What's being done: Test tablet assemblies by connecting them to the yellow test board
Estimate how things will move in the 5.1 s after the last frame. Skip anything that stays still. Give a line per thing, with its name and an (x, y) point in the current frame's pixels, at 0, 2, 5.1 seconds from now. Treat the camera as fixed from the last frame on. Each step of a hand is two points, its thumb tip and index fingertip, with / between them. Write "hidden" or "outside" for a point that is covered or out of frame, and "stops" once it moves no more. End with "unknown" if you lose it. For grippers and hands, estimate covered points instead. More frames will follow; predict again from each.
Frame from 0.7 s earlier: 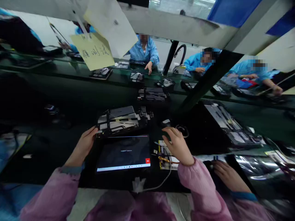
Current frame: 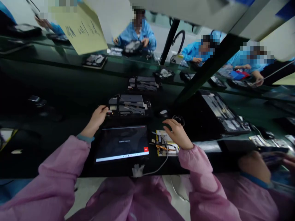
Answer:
left hand: (108, 109)/(108, 108) (62, 148)/(67, 143) (106, 136)/(104, 132)
right hand: (164, 127)/(161, 125) (96, 81)/(103, 82) (155, 144)/(154, 142)

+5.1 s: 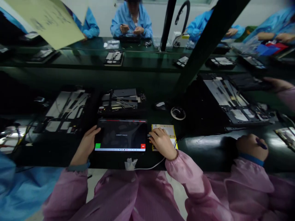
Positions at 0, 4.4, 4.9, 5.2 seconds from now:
tablet assembly with test display: (121, 135) (116, 137) (119, 136) (121, 135)
left hand: (101, 129)/(99, 126) (94, 135)/(94, 130) unknown
right hand: (150, 137)/(149, 135) (145, 134)/(150, 135) (145, 136)/(150, 136) (148, 134)/(149, 136)

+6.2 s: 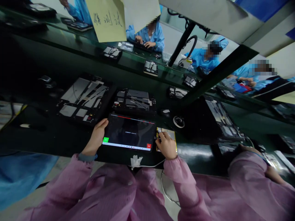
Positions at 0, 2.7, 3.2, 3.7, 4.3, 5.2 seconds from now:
tablet assembly with test display: (130, 133) hidden hidden (124, 138) (126, 139) (123, 131)
right hand: (161, 137)/(160, 137) (179, 151)/(178, 146) (178, 152)/(176, 148) (182, 148)/(177, 145) (171, 140)/(169, 136) (174, 151)/(172, 151)

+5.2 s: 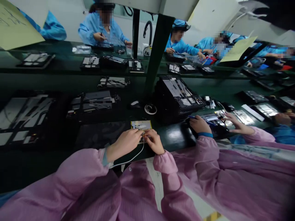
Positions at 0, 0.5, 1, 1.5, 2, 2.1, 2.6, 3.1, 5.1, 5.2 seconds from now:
left hand: (140, 136)/(143, 135) (139, 135)/(141, 136) (140, 135)/(143, 135) (127, 137)/(130, 126) (129, 133)/(131, 131) (129, 135)/(132, 131) (129, 132)/(131, 128) (127, 130)/(131, 129) unknown
right hand: (145, 137)/(143, 138) (143, 135)/(140, 137) (142, 136)/(139, 138) (144, 130)/(141, 129) (139, 130)/(135, 129) (141, 131)/(137, 131) (137, 131)/(133, 132) (133, 131)/(134, 130) (123, 136)/(117, 131) (124, 135)/(117, 130)

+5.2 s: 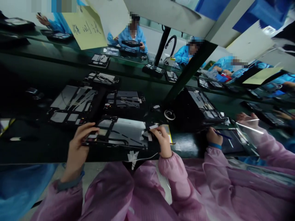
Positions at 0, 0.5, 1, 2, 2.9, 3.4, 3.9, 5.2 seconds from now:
tablet assembly with test display: (121, 133) (127, 133) (127, 130) (100, 143) (138, 96) (148, 83) (144, 84) (124, 83)
tablet assembly with silver back and flex cables: (124, 100) (124, 100) (124, 100) (124, 100) (124, 100) (124, 100) (124, 100) (121, 136)
left hand: (98, 136)/(101, 130) (105, 139)/(105, 134) (108, 134)/(107, 127) (67, 165)/(74, 144) unknown
right hand: (154, 135)/(148, 130) (134, 147)/(138, 131) (119, 145)/(129, 127) (114, 161)/(112, 140) (195, 139)/(191, 135) unknown

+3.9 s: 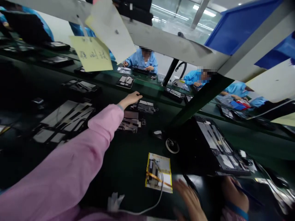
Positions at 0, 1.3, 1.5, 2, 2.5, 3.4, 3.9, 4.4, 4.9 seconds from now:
tablet assembly with test display: (144, 107) (114, 111) stops
tablet assembly with silver back and flex cables: (129, 122) (106, 167) (106, 163) (105, 160) (106, 160) (115, 161) (116, 164) (114, 162) (108, 164)
left hand: (141, 97)/(139, 96) (66, 190)/(72, 177) (85, 182)/(82, 163) (117, 189)/(122, 173) (112, 185)/(114, 164) (81, 182)/(87, 175) (82, 187)/(89, 173) (86, 185)/(90, 173) (73, 178)/(84, 169)
right hand: (176, 203)/(171, 182) (127, 196)/(132, 177) (123, 178)/(126, 164) (121, 170)/(119, 164) (123, 170)/(121, 167) (134, 172)/(134, 168) (141, 170)/(139, 169) (140, 163)/(136, 166) (141, 161)/(135, 165)

